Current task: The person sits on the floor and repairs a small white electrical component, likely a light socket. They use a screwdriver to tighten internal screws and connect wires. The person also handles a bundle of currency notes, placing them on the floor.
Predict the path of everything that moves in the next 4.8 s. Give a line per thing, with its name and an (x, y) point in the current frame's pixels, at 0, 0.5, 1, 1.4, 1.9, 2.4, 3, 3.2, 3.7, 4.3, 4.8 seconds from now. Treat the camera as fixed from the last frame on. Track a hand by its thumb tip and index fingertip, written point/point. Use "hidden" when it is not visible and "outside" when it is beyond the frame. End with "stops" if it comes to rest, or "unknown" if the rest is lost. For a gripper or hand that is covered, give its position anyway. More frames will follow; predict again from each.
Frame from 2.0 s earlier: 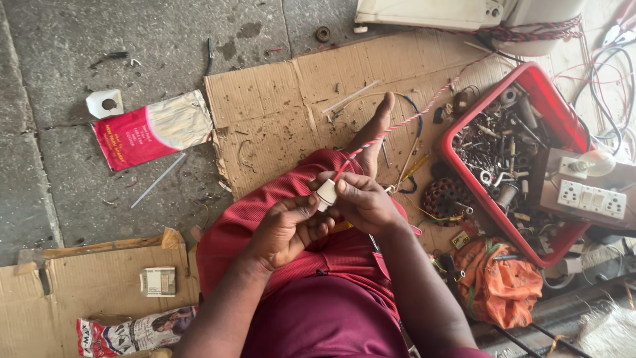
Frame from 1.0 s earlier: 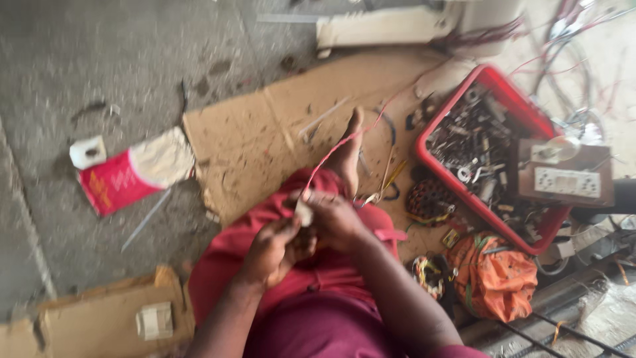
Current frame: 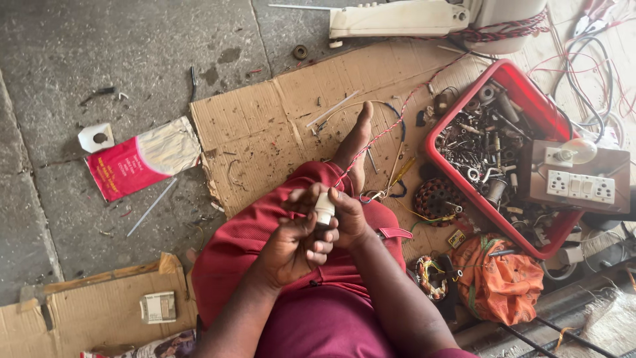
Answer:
white plug with red twisted cord: (324, 208) (327, 233) (318, 223) (320, 217) (291, 204) (280, 202) (294, 191) (297, 190) (287, 191) (271, 195) (277, 197)
yellow-handled screwdriver: hidden hidden hidden hidden hidden (301, 249) (381, 232) (381, 229) (393, 223) (501, 184) (489, 170)
red-handled wire cutter: hidden hidden hidden hidden hidden hidden (369, 244) (369, 244) (369, 244) (477, 173) (491, 140)
left hand: (308, 214)/(332, 224) (315, 235)/(330, 238) (314, 227)/(317, 227) (320, 223)/(318, 216) (287, 214)/(286, 202) (275, 211)/(271, 198) (279, 194)/(286, 192) (284, 191)/(288, 188) (272, 189)/(283, 187) (260, 199)/(266, 193) (265, 202)/(270, 197)
right hand: (335, 188)/(315, 202) (318, 219)/(315, 234) (304, 208)/(311, 223) (305, 204)/(307, 214) (321, 222)/(317, 225) (316, 251)/(305, 245) (388, 244)/(393, 235) (382, 256)/(381, 235) (394, 240)/(397, 232) (488, 187)/(486, 192) (512, 166)/(500, 166)

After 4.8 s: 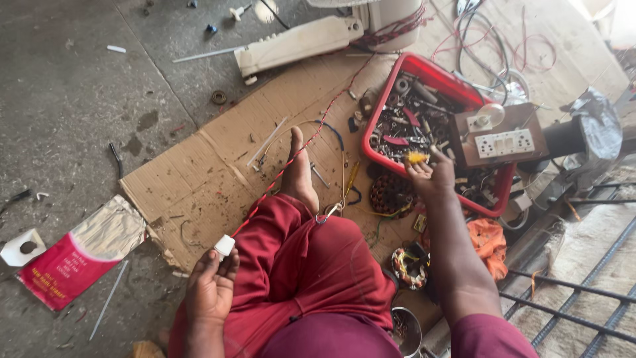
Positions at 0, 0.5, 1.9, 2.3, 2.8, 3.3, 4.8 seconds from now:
white plug with red twisted cord: (225, 246) (238, 238) (264, 233) (267, 259) (266, 258) (265, 258) (262, 239)
folded currency notes: hidden hidden outside outside outside outside (232, 341)
yellow-handled screwdriver: (417, 157) (397, 140) stops
left hand: (213, 255)/(218, 248) (228, 244)/(226, 239) unknown
right hand: (432, 150)/(423, 152) (263, 243)/(247, 215) (279, 249)/(277, 248) (275, 270)/(266, 257) (271, 267)/(264, 251) (270, 269)/(263, 254) (271, 289)/(267, 274)

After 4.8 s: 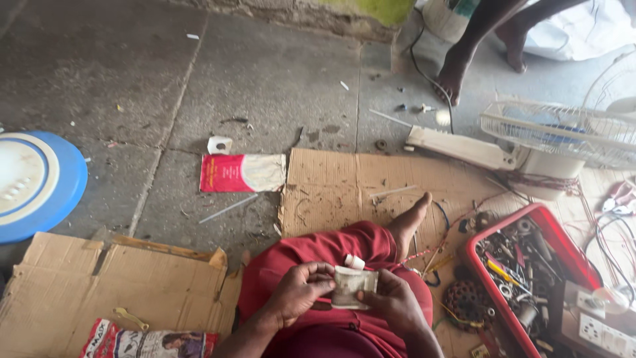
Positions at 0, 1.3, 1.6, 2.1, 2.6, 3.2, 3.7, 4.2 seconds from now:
white plug with red twisted cord: (355, 263) (355, 263) (359, 258) (402, 240) (457, 254) (528, 210) hidden hidden
folded currency notes: (354, 288) (377, 295) (316, 251) (327, 257) (337, 248) (341, 219) (327, 215) (284, 271)
left hand: (336, 284)/(338, 274) (328, 264)/(339, 257) (330, 253)/(333, 244) (310, 256)/(313, 250) (309, 255)/(311, 252) (465, 209)/(461, 222) (333, 233)/(338, 231) (285, 277)/(291, 261)
right hand: (357, 293)/(358, 281) (369, 285)/(365, 282) (364, 267)/(373, 244) (402, 250)/(413, 237) (472, 248)/(469, 231) (523, 208)/(529, 199) (498, 182)/(501, 172) (398, 224)/(399, 232)

